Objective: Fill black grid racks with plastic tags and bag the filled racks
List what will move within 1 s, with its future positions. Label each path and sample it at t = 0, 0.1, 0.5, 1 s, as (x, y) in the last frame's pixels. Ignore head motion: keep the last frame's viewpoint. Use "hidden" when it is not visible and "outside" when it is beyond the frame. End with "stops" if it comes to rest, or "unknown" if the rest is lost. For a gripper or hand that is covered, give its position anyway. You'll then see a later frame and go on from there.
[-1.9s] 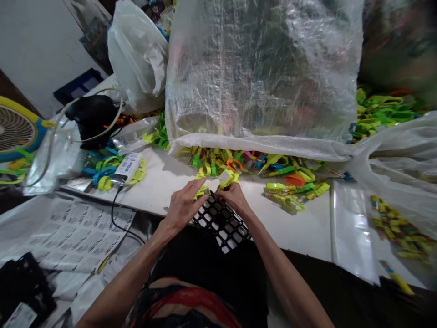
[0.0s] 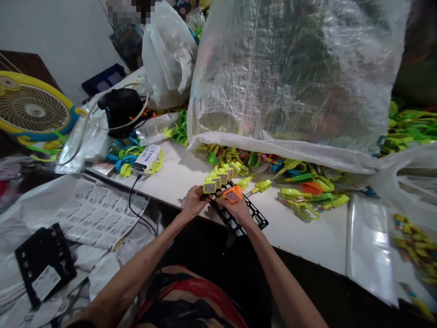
orange plastic tag: (233, 194) (229, 194) (217, 194) (218, 198)

